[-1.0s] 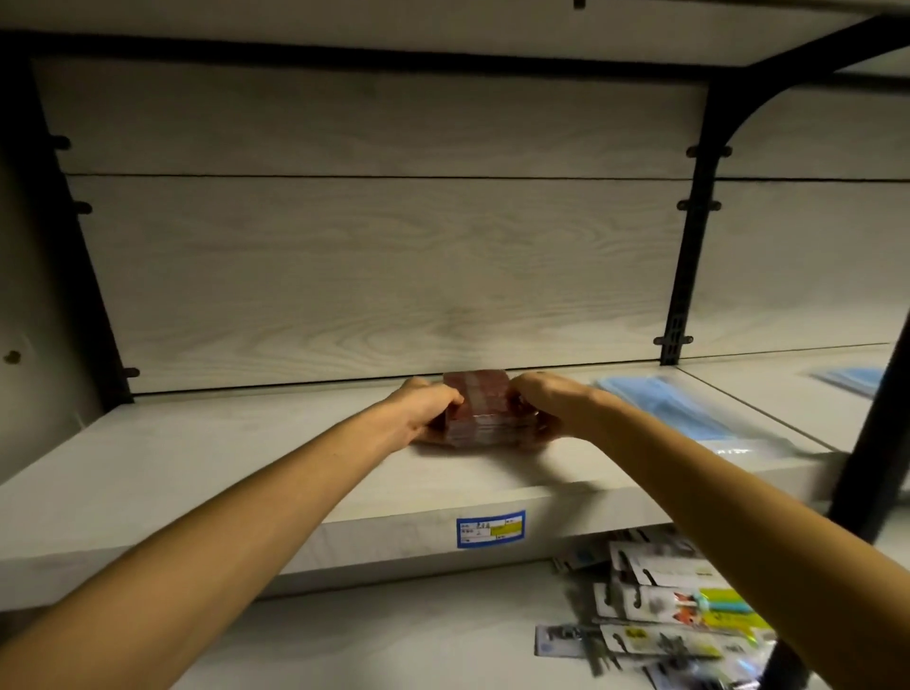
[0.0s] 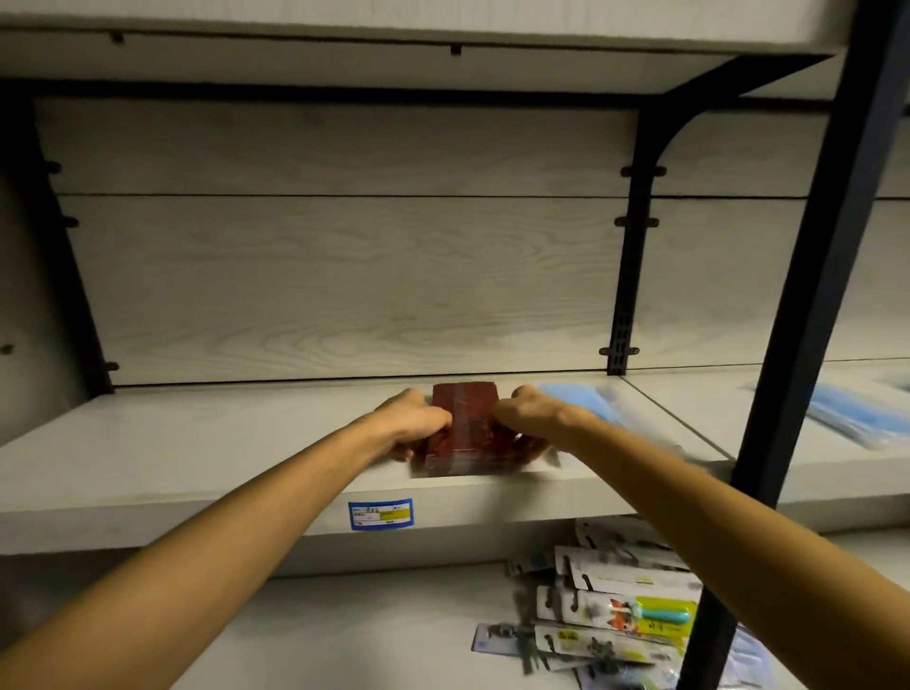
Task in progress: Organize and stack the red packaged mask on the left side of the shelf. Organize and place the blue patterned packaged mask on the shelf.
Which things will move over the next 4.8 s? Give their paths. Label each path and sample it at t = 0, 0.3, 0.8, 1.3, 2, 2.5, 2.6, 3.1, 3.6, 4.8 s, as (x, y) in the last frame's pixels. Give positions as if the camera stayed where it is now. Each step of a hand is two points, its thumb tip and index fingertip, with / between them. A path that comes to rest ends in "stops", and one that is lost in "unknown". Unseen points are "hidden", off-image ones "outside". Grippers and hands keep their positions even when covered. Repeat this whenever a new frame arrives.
dark red mask packs: (466, 424) (460, 423) (460, 430) (460, 428) (464, 421) (464, 419) (466, 420) (446, 418) stops
plain light blue mask packs: (590, 411) (590, 411) (590, 411) (590, 411) (590, 411) (590, 411) (590, 411) (596, 417) (590, 419) (618, 427)
left hand: (448, 419)/(439, 429) (437, 403)/(424, 431) (455, 408)/(449, 388) (452, 400)/(439, 383) (455, 428)/(456, 450) (446, 434)/(427, 414) (446, 426)/(420, 407) (602, 424)/(553, 392) (601, 439)/(553, 396) outside/(873, 415)
right hand: (496, 418)/(498, 434) (486, 403)/(500, 428) (464, 413)/(466, 392) (463, 409)/(470, 383) (485, 422)/(491, 431) (489, 427)/(492, 439) (501, 417)/(505, 429) (646, 414)/(669, 435) (641, 425)/(648, 439) outside

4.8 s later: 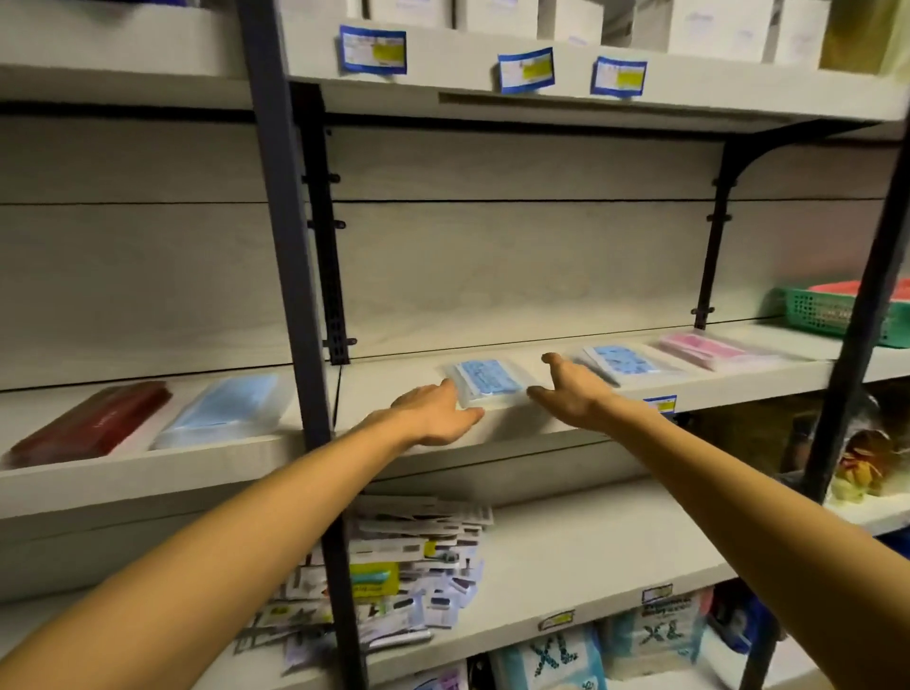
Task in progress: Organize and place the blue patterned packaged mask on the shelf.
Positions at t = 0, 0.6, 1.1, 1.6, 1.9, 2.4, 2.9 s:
left hand: (480, 404)/(458, 380) (481, 389)/(458, 384) (561, 366)/(539, 348) (633, 352)/(595, 347) (634, 353)/(588, 337) (715, 338)/(667, 319) (748, 354)/(699, 342)
right hand: (531, 387)/(549, 357) (527, 377)/(536, 378) (615, 350)/(612, 334) (655, 360)/(659, 362) (654, 357)/(652, 355) (742, 327)/(748, 328) (752, 344)/(756, 350)

